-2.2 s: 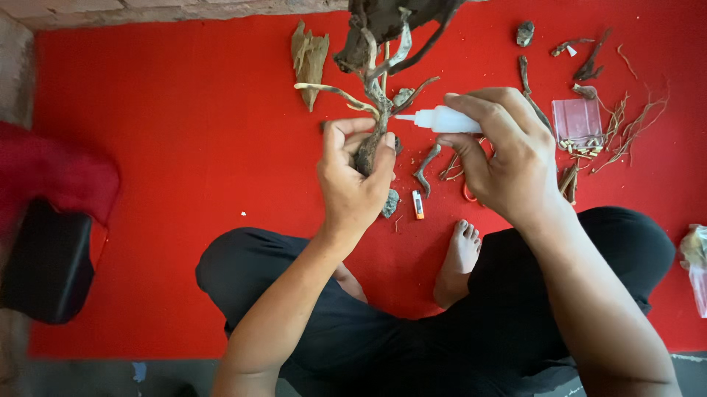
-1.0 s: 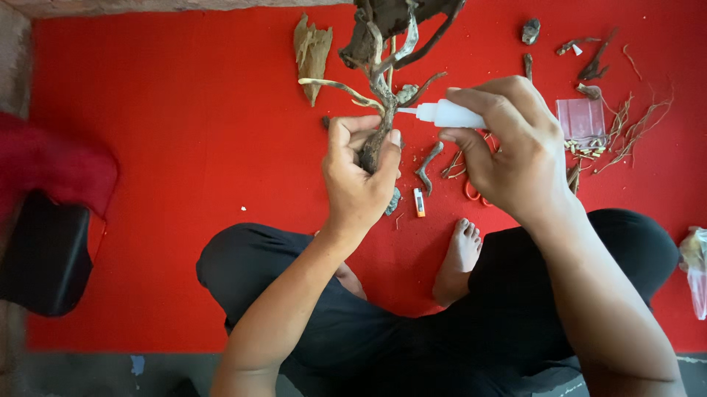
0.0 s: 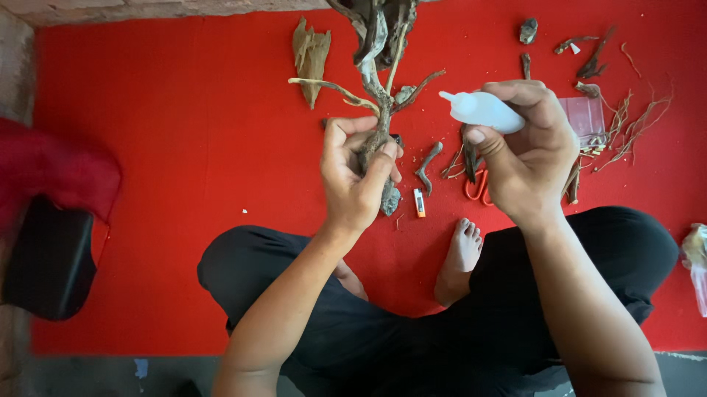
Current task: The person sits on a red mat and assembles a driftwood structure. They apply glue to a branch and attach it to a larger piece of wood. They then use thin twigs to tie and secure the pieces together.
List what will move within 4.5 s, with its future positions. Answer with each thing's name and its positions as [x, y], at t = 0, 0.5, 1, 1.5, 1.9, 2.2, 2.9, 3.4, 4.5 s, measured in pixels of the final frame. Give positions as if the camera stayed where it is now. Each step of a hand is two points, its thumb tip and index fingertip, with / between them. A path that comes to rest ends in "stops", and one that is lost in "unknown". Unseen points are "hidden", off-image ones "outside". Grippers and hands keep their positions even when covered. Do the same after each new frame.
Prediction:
driftwood tree sculpture: [373, 79] [372, 80] [388, 86] [397, 93] [397, 93] [396, 92] [397, 92] [397, 93] [378, 94]
white glue bottle: [484, 111] [491, 106] [479, 112] [456, 121] [447, 122] [447, 122] [455, 117] [454, 120] [437, 128]
left hand: [391, 149]/[376, 130] [391, 149]/[375, 129] [378, 139]/[383, 132] [376, 136]/[391, 134] [376, 136]/[391, 136] [376, 136]/[389, 137] [375, 137]/[389, 137] [376, 137]/[390, 137] [386, 143]/[379, 133]
right hand: [469, 129]/[491, 92] [471, 125]/[505, 85] [461, 131]/[486, 95] [454, 128]/[456, 101] [445, 128]/[446, 104] [444, 128]/[446, 103] [447, 126]/[456, 99] [447, 126]/[452, 101] [433, 128]/[435, 110]

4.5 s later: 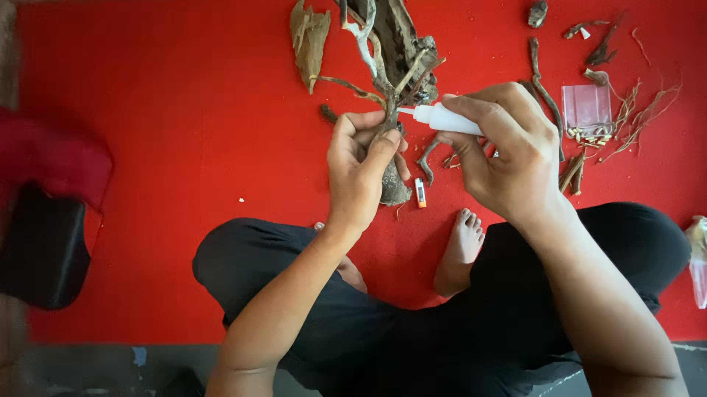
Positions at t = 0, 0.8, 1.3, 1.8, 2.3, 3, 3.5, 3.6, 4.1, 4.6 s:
driftwood tree sculpture: [384, 82] [387, 77] [394, 51] [348, 67] [363, 61] [335, 35] [334, 26] [334, 28] [342, 36] [335, 41]
white glue bottle: [449, 119] [479, 108] [670, 140] outside [645, 26] [422, 127] stops
left hand: [392, 135]/[384, 123] [381, 129]/[382, 121] [359, 134]/[373, 122] [300, 163]/[343, 119] [320, 166]/[339, 139] [361, 118]/[341, 97] [360, 116]/[342, 96] [359, 118]/[341, 94] [364, 124]/[349, 105] [365, 124]/[348, 106]
right hand: [444, 119]/[447, 100] [461, 123]/[480, 86] [629, 173]/[671, 110] outside [598, 39]/outside [414, 131]/[424, 122] [415, 134]/[424, 123] [415, 134]/[424, 122] [426, 138]/[431, 110] [424, 100]/[424, 74]

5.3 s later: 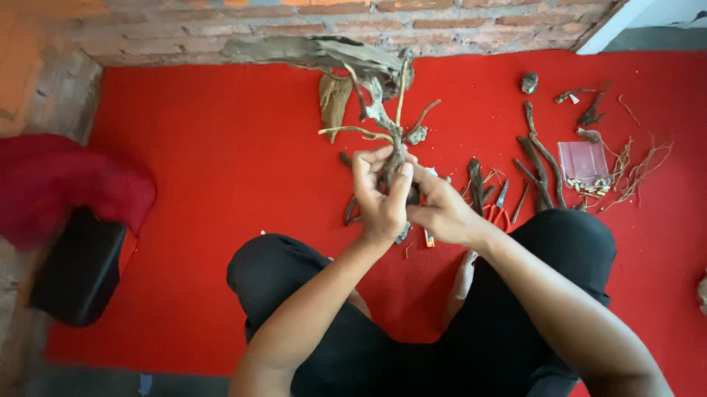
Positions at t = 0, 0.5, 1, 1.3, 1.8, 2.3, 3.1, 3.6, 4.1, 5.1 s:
driftwood tree sculpture: [381, 110] [418, 101] [412, 110] [407, 109] [406, 124] [399, 149] [428, 122] [407, 149] [418, 108] [384, 117]
left hand: [409, 165]/[394, 152] [370, 128]/[353, 105] [357, 125]/[353, 116] [371, 134]/[360, 115] [408, 156]/[398, 149] [397, 169]/[390, 172] [432, 166]/[425, 139] [407, 176]/[402, 168] [391, 144]/[350, 91] [297, 99]/[306, 78]
right hand: [403, 210]/[386, 183] [411, 204]/[407, 179] [412, 211]/[407, 188] [412, 225]/[407, 202] [409, 227]/[398, 198] [407, 218]/[402, 201] [412, 176]/[411, 168] [408, 178]/[413, 173] [421, 170]/[431, 148] [393, 200]/[403, 165]

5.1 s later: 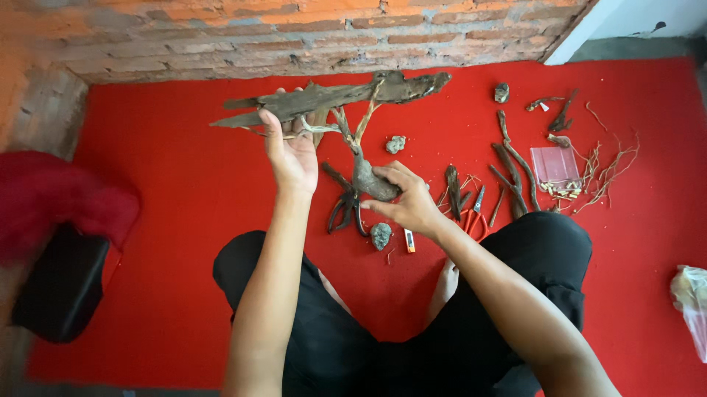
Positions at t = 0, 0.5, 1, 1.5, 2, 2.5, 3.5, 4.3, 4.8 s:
driftwood tree sculpture: [349, 128] [352, 125] [352, 128] [352, 127] [352, 128] [353, 128] [367, 117] stops
left hand: [263, 113]/[273, 93] [267, 108]/[281, 92] [256, 116]/[282, 89] [263, 117]/[278, 90] [270, 116]/[278, 95] [267, 121]/[284, 90] [341, 122]/[335, 115] stops
right hand: [362, 206]/[371, 173] [371, 195]/[379, 167] [370, 192]/[379, 165] [369, 195]/[379, 167] [366, 197]/[376, 171] [368, 194]/[380, 167] [371, 188]/[387, 164] stops

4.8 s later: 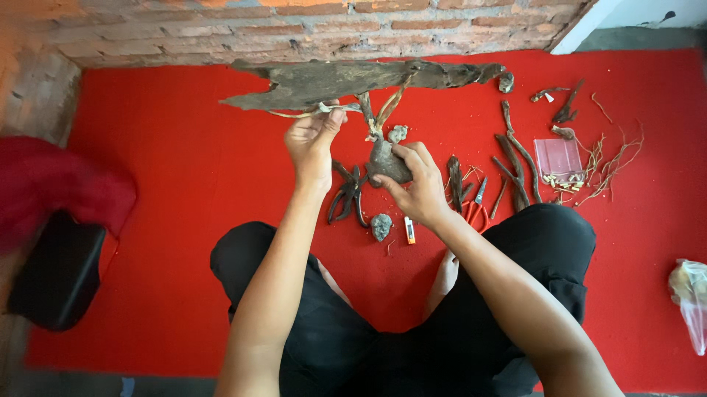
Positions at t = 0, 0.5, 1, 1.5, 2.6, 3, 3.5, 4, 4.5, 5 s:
driftwood tree sculpture: [367, 108] [371, 107] [372, 111] [372, 111] [371, 117] [342, 128] [310, 120] [312, 116] [314, 113] [283, 100]
thin forked twig: [474, 170] [474, 170] [474, 170] [474, 170] [474, 170] [474, 170] [474, 170] [476, 170] [486, 156] [465, 68]
left hand: [339, 110]/[338, 107] [346, 111]/[339, 105] [345, 114]/[340, 110] [347, 115]/[343, 114] [392, 167]/[396, 147] [376, 150]/[377, 166] [345, 146]/[342, 170] [349, 144]/[347, 165] [351, 142]/[349, 162] [330, 120]/[336, 143]
right hand: [375, 177]/[392, 148] [376, 179]/[391, 152] [377, 177]/[392, 151] [377, 176]/[394, 150] [369, 187]/[384, 163] [363, 217]/[374, 171] [486, 158]/[484, 160] [479, 180]/[478, 178] [486, 166]/[481, 170] [464, 87]/[473, 83]

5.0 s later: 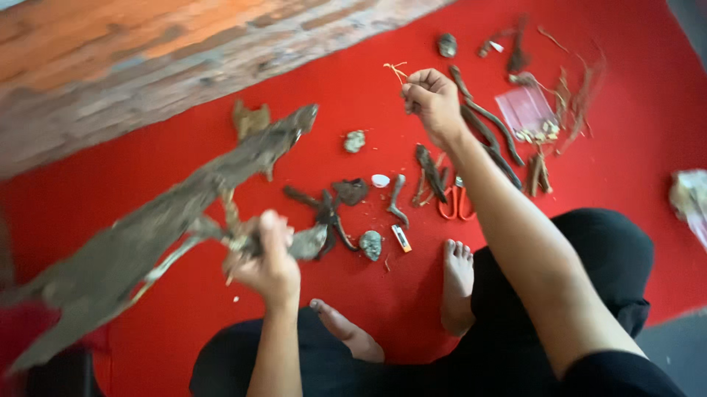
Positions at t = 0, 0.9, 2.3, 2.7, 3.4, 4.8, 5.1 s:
driftwood tree sculpture: [199, 221] [208, 265] [232, 231] [249, 222] [253, 235] [251, 242] [250, 247]
thin forked twig: [398, 72] [285, 251] [305, 236] [307, 242] [315, 232] [319, 231] [319, 227]
left hand: [265, 218]/[284, 235] [273, 248]/[269, 243] [297, 244]/[296, 223] [312, 244]/[306, 222] [317, 248]/[309, 234] [314, 251]/[307, 254] [313, 256]/[306, 256]
right hand: [405, 89]/[412, 82] [315, 252]/[303, 231] [318, 225]/[317, 216] [312, 231]/[311, 220] [318, 222]/[333, 199] [353, 197]/[343, 195] [351, 197]/[345, 195]

